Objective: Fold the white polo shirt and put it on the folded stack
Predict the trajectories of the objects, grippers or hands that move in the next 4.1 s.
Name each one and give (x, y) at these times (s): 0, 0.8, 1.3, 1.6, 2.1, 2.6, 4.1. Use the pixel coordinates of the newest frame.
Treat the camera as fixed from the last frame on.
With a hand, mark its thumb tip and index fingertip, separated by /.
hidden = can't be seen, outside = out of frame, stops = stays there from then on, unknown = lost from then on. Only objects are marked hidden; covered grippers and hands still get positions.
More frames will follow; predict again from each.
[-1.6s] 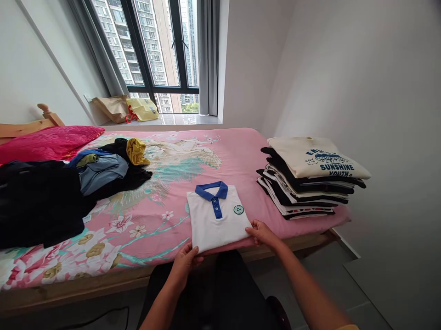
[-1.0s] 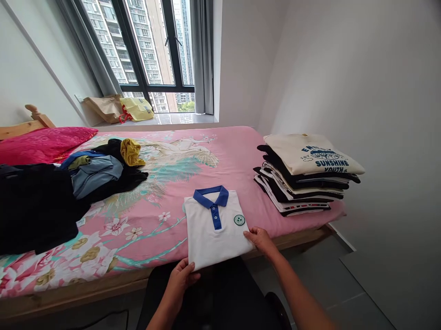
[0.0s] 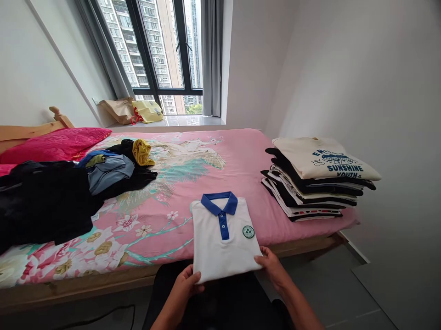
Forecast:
white polo shirt with blue collar: (225, 239) (224, 250) (236, 219) (269, 187) (313, 146) (312, 147) (317, 149)
left hand: (203, 272)/(204, 270) (200, 260)/(202, 246) (203, 199)/(200, 186) unknown
right hand: (256, 258)/(255, 251) (252, 253)/(244, 247) unknown

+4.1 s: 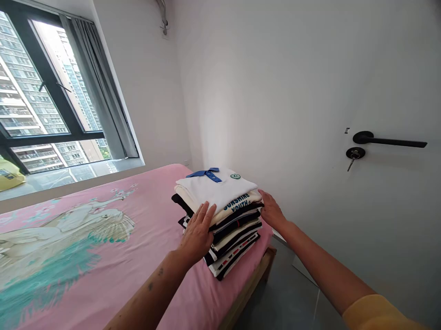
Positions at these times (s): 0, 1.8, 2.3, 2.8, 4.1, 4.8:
left hand: (207, 230)/(216, 205) outside unknown
right hand: (265, 206)/(258, 190) outside outside unknown

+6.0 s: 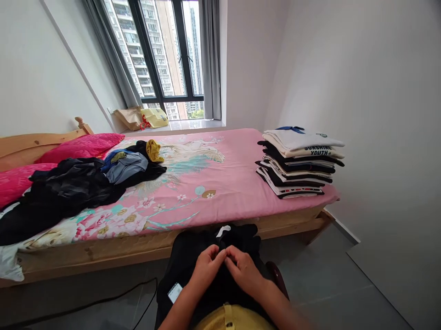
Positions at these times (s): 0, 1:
black garment with white tags: (217, 257) (239, 262)
left hand: (226, 249)/(221, 260) (217, 226)/(219, 217)
right hand: (226, 256)/(224, 261) (266, 232)/(262, 238)

